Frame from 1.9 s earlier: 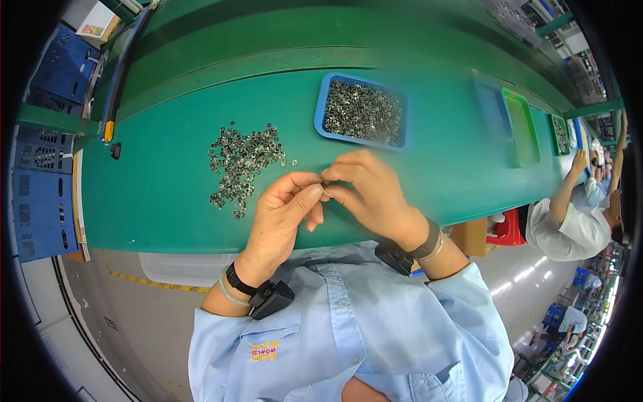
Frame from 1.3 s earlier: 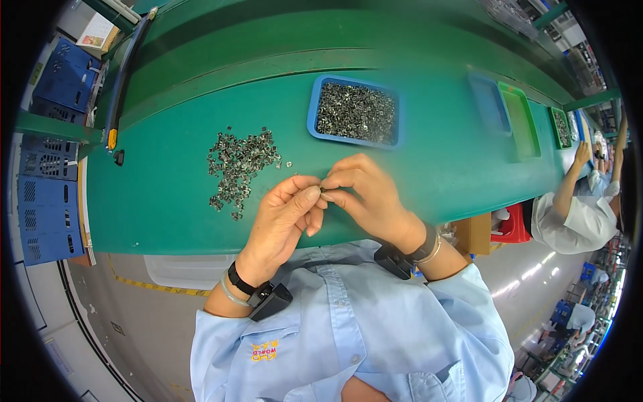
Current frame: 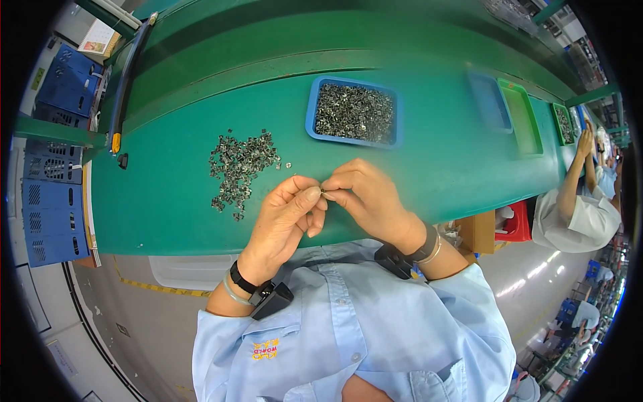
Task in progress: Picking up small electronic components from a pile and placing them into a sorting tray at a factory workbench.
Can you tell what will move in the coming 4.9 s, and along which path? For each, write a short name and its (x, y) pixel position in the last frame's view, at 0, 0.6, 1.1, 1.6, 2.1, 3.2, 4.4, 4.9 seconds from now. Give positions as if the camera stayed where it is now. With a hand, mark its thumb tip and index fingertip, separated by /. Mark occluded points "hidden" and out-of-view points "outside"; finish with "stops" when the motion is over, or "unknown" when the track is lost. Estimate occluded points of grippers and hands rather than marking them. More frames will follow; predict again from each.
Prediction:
small black and silver component: (321, 190) (321, 194) (330, 197) (326, 207) (325, 198) hidden hidden hidden
small black and silver component: hidden (296, 176) (296, 176) (296, 176) (296, 176) (299, 177) (318, 190) (314, 192)
left hand: (311, 187)/(318, 191) (312, 193)/(319, 195) (317, 194)/(323, 199) (312, 202)/(316, 206) (310, 192)/(318, 200) (268, 193)/(278, 195) (307, 187)/(317, 193) (302, 189)/(309, 194)
right hand: (328, 195)/(330, 185) (326, 202)/(330, 193) (335, 201)/(338, 192) (329, 212)/(332, 204) (328, 203)/(331, 195) (308, 179)/(302, 172) (326, 195)/(326, 188) (321, 200)/(322, 191)

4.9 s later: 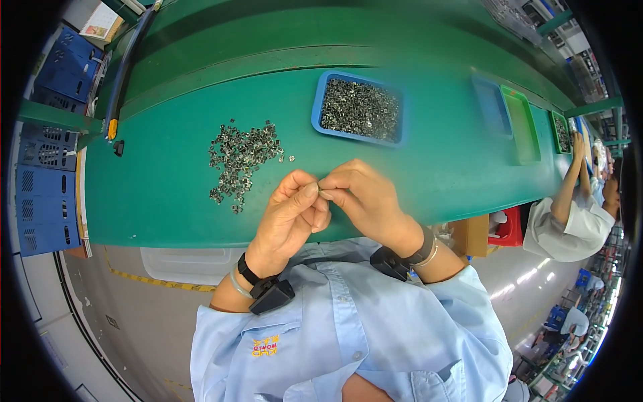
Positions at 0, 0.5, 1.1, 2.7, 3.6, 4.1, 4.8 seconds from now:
small black and silver component: (291, 158) (291, 158) (291, 158) (290, 164) (299, 176) (288, 172) (286, 171)
left hand: (307, 183)/(314, 189) (306, 186)/(314, 192) (306, 189)/(310, 193) (272, 182)/(279, 179) (296, 183)/(298, 176) (285, 180)/(287, 171) (284, 181)/(285, 173)
right hand: (325, 195)/(327, 186) (325, 197)/(327, 187) (323, 200)/(323, 193) (302, 169)/(299, 158) (311, 183)/(309, 172) (308, 174)/(308, 168) (304, 175)/(305, 170)

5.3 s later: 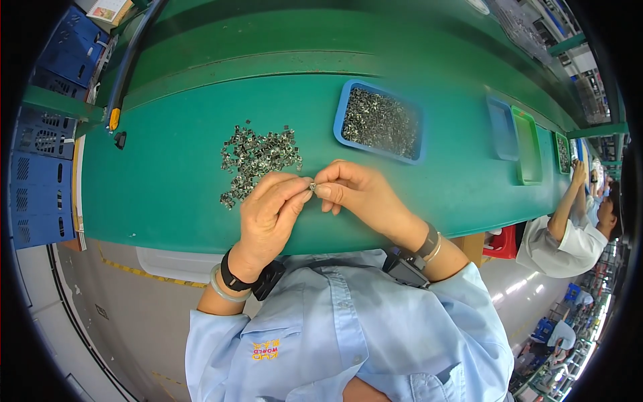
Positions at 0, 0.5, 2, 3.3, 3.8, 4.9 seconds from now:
left hand: (304, 192)/(306, 182) (308, 194)/(305, 188) (274, 219)/(266, 176) (318, 206)/(330, 195) (326, 209)/(336, 201) (329, 209)/(338, 208)
right hand: (319, 189)/(316, 190) (324, 194)/(323, 183) (294, 148)/(281, 134) (332, 207)/(338, 195) (340, 213)/(343, 204) (345, 215)/(348, 207)

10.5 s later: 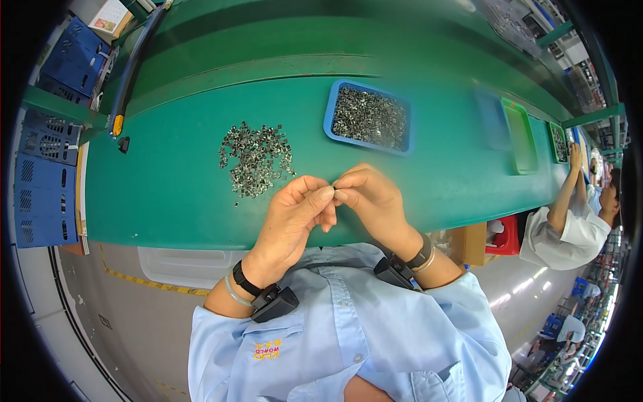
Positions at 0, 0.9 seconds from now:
left hand: (326, 189)/(331, 193) (272, 183)/(281, 163)
right hand: (338, 194)/(337, 190) (309, 146)/(300, 137)

